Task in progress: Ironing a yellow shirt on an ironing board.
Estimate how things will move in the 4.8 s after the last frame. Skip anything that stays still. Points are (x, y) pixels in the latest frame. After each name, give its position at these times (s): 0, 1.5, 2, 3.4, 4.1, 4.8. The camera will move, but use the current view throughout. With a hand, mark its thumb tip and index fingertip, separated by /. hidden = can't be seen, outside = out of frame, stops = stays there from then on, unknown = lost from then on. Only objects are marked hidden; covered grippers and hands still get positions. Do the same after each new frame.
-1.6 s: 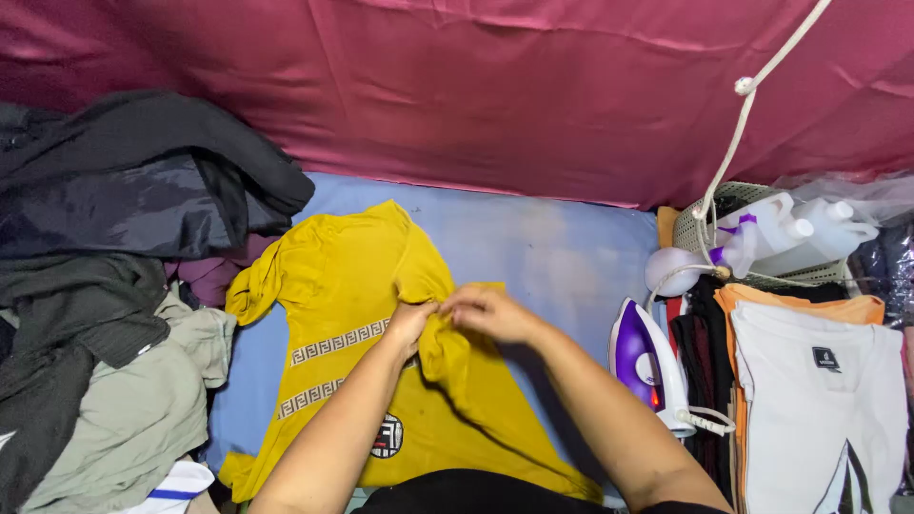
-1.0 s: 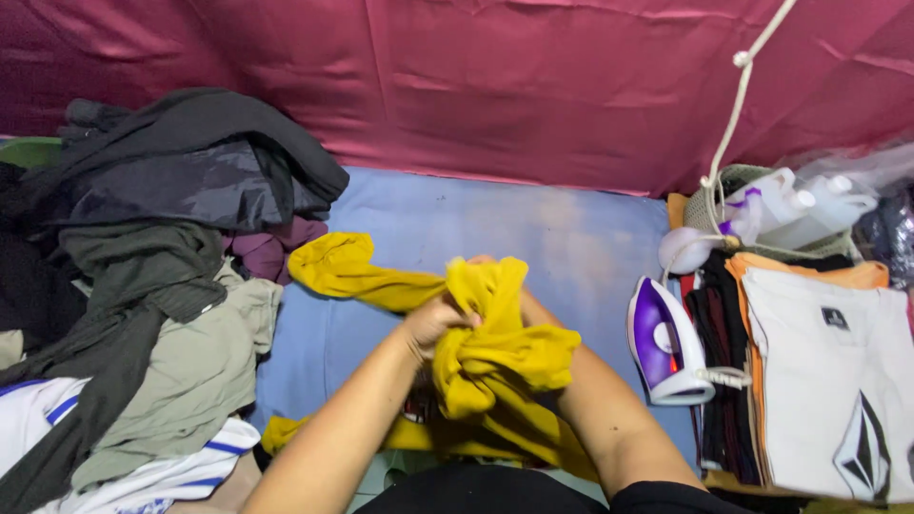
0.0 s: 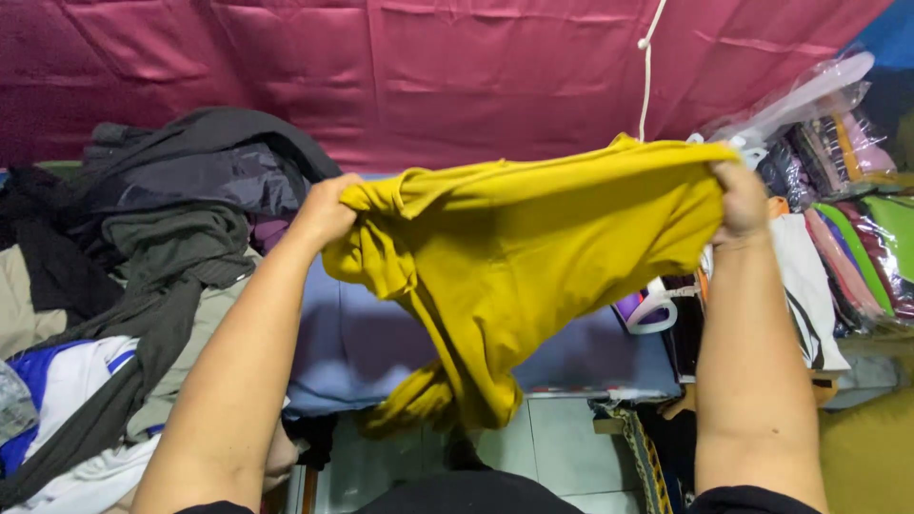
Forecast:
yellow long-sleeved shirt: (500, 264) (473, 245) (473, 274) (491, 294) (491, 299) (478, 292)
left hand: (355, 201)/(366, 189) (381, 218)/(350, 207) (474, 358)/(449, 345) (457, 342)/(462, 337) (366, 356)/(361, 364) (400, 290)/(377, 292)
right hand: (698, 157)/(678, 144) (562, 198)/(572, 185) (507, 354)/(510, 344) (519, 346)/(488, 342) (615, 379)/(627, 374) (530, 318)/(536, 289)

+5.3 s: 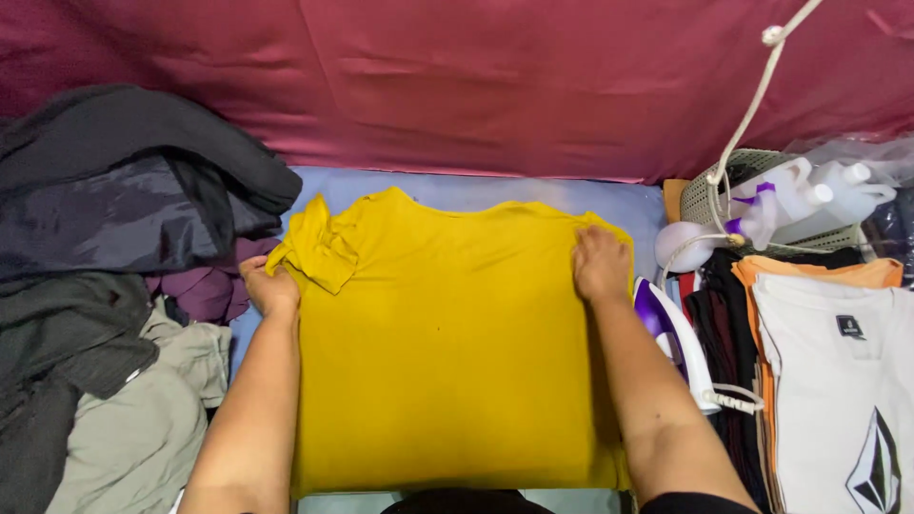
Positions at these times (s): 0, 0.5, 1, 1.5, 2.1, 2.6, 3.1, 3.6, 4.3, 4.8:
yellow long-sleeved shirt: (450, 340) (461, 347) (460, 357) (459, 342) (450, 342) (443, 346) (453, 338) stops
purple and white iron: (671, 343) (671, 343) (671, 343) (671, 343) (671, 343) (671, 343) (671, 343) (671, 343) (674, 355) (546, 374)
left hand: (278, 265)/(263, 259) (355, 207)/(349, 197) (405, 218)/(414, 200) (477, 256)/(482, 215) (390, 302)/(403, 269) (321, 344)/(308, 307) (292, 415)/(286, 414) (293, 417)/(282, 414) (441, 404)/(430, 343) (440, 394)/(431, 333)
right hand: (577, 249)/(581, 230) (533, 209)/(533, 201) (569, 243)/(579, 228) (496, 275)/(494, 234) (516, 280)/(522, 243) (542, 340)/(556, 309) (594, 443)/(619, 427) (616, 443)/(636, 445) (690, 366)/(720, 356) (530, 393)/(562, 381)

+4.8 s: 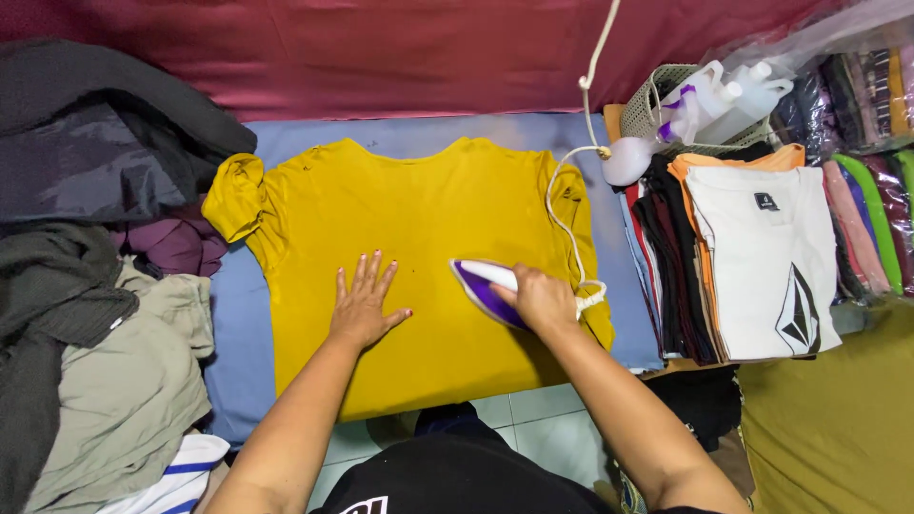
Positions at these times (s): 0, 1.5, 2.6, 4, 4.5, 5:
yellow long-sleeved shirt: (421, 274) (421, 274) (428, 264) (419, 255) (427, 255) (406, 258)
purple and white iron: (507, 293) (416, 231) (362, 177) (351, 201) (301, 219) (503, 264)
left hand: (410, 315)/(393, 263) (270, 197)/(265, 163) (273, 171)/(265, 168) (278, 258)/(273, 261) (285, 267)/(277, 269) (291, 344)/(280, 347)
right hand: (490, 294)/(517, 281) (398, 244)/(415, 221) (332, 180)/(356, 159) (312, 186)/(339, 174) (262, 209)/(275, 189) (480, 259)/(495, 240)

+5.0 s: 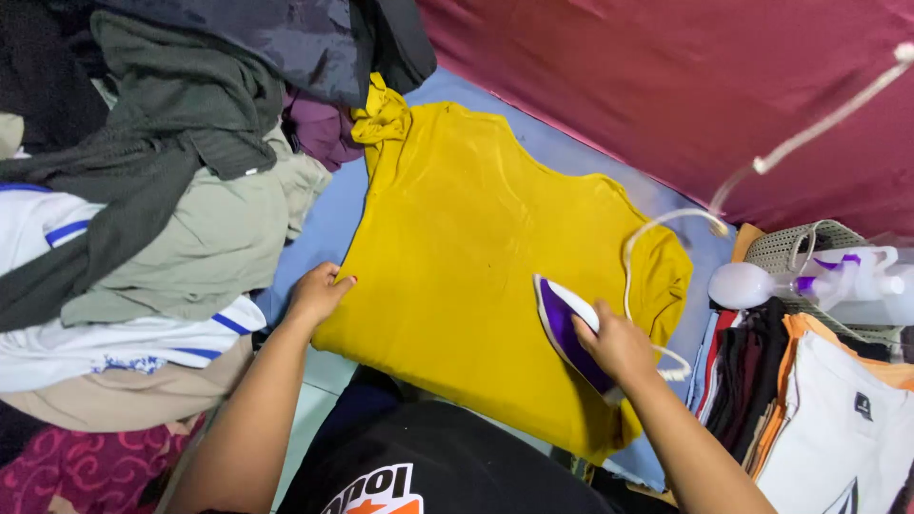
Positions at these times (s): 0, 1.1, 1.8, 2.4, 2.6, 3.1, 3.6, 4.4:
yellow long-sleeved shirt: (493, 271) (494, 263) (502, 269) (507, 290) stops
purple and white iron: (583, 336) (420, 316) (383, 311) (497, 373) (471, 354) (587, 400) (638, 365) (640, 252)
left hand: (355, 281)/(343, 277) (319, 300)/(316, 302) (319, 302)/(316, 302) (372, 308)/(376, 288) (408, 300)/(417, 274) (418, 316)/(428, 275) (418, 313)/(430, 272) (417, 309)/(430, 267)
right hand: (574, 322)/(596, 312) (411, 299)/(429, 287) (368, 306)/(382, 279) (481, 372)/(501, 349) (457, 348)/(481, 341) (600, 372)/(623, 386) (650, 340)/(672, 355) (640, 231)/(658, 238)

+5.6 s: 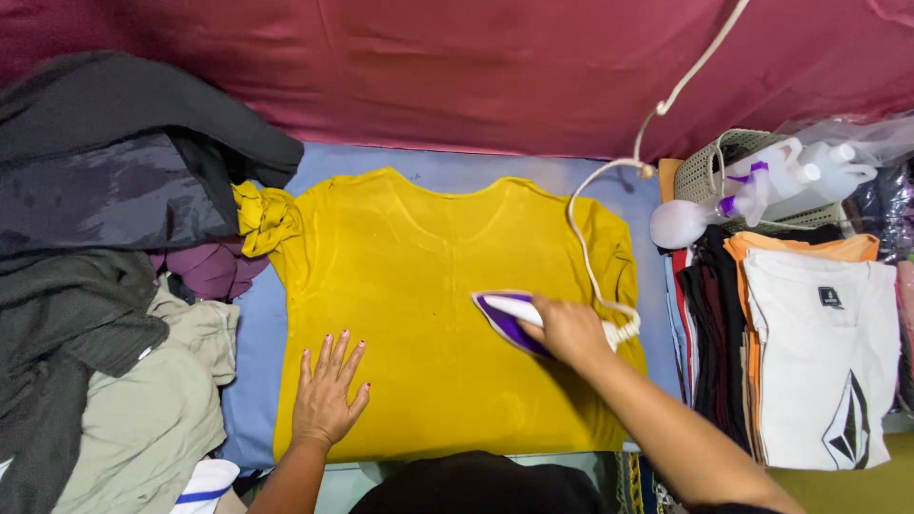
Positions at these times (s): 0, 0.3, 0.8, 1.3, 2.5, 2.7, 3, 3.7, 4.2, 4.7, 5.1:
yellow long-sleeved shirt: (450, 317) (450, 317) (450, 317) (450, 317) (457, 325) (463, 324) (460, 325) (468, 314) (454, 327) (449, 338) (449, 338)
purple and white iron: (528, 323) (541, 249) (559, 301) (560, 276) (482, 420) (406, 414) (510, 439) (310, 455) (544, 435) (561, 323) (585, 223)
left hand: (366, 385)/(361, 342) (365, 386)/(361, 342) (364, 392)/(359, 348) (366, 392)/(362, 349) (308, 430)/(284, 415) (301, 425)/(271, 415) (288, 414)/(279, 414) (289, 407)/(280, 402) (306, 411)/(270, 396) (421, 342)/(411, 298) (437, 309)/(421, 271)
right hand: (521, 324)/(536, 309) (535, 240)/(557, 232) (555, 276)/(578, 271) (558, 248)/(582, 249) (473, 394)/(491, 369) (403, 381)/(419, 361) (507, 399)/(529, 385) (316, 424)/(321, 397) (534, 414)/(551, 394) (550, 305)/(568, 295) (561, 218)/(570, 199)

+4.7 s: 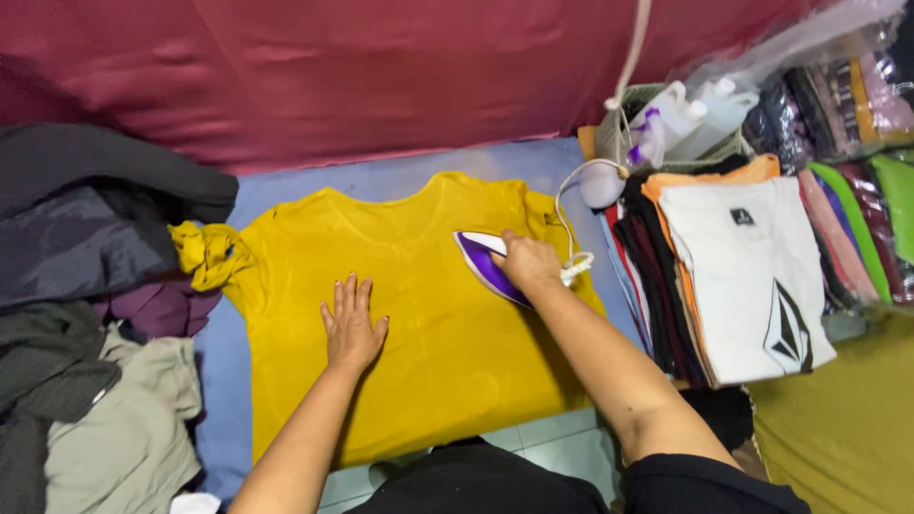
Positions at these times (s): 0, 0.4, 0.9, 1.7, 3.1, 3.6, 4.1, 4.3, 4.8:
yellow long-sleeved shirt: (414, 317) (414, 317) (422, 315) (413, 341) (421, 398) (409, 379) (412, 282) (408, 277) (407, 295)
purple and white iron: (500, 266) (504, 175) (524, 143) (553, 135) stops
left hand: (382, 320)/(363, 280) (391, 286)/(369, 254) (309, 232)/(302, 206) (262, 287)/(263, 277) (169, 434)/(184, 408) outside (199, 141)/(198, 126) (220, 153)/(222, 140) (246, 201)/(241, 175)
right hand: (493, 257)/(509, 245) (489, 178)/(495, 159) (509, 151)/(516, 128) (534, 239)/(530, 228) (616, 306)/(614, 293) (779, 185)/(779, 150) (548, 102)/(547, 86) (513, 113)/(511, 103) (503, 146)/(495, 141)

